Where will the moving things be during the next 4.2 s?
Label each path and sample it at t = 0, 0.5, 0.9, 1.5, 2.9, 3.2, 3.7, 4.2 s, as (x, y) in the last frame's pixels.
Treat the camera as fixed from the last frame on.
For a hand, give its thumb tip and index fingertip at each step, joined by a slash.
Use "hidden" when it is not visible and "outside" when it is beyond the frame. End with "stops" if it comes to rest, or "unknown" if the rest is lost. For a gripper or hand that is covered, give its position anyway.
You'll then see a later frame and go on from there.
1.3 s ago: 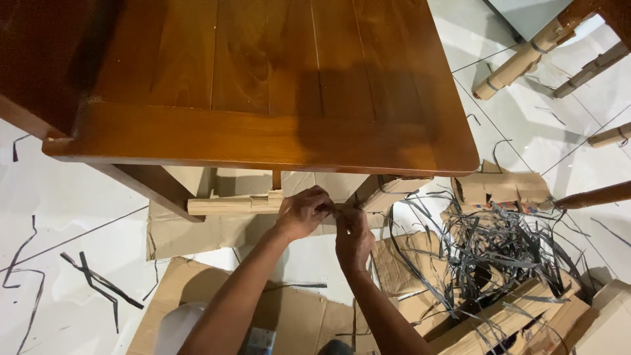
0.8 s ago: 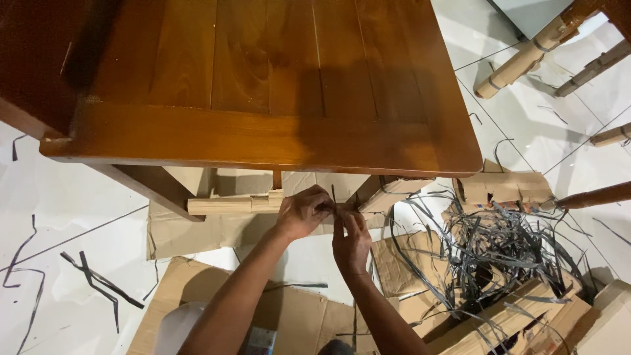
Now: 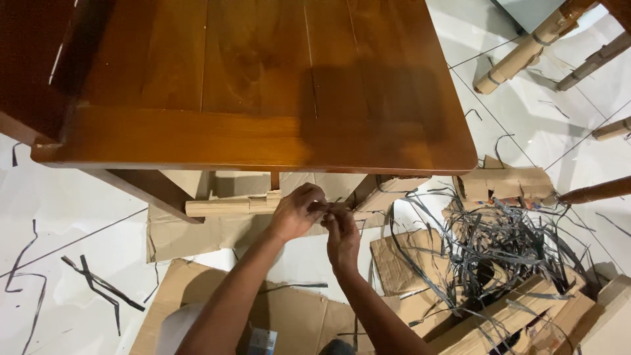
black plastic tie string: (328, 208) (333, 208) (332, 209) (332, 213) (339, 213) (334, 208) (333, 209) (340, 217)
right hand: (331, 214)/(330, 210) (334, 215)/(333, 216) (333, 214)/(332, 215) (336, 226)/(335, 226) (340, 229)/(342, 226) (338, 216)/(341, 212) (332, 223)/(341, 222) (343, 242)/(347, 244)

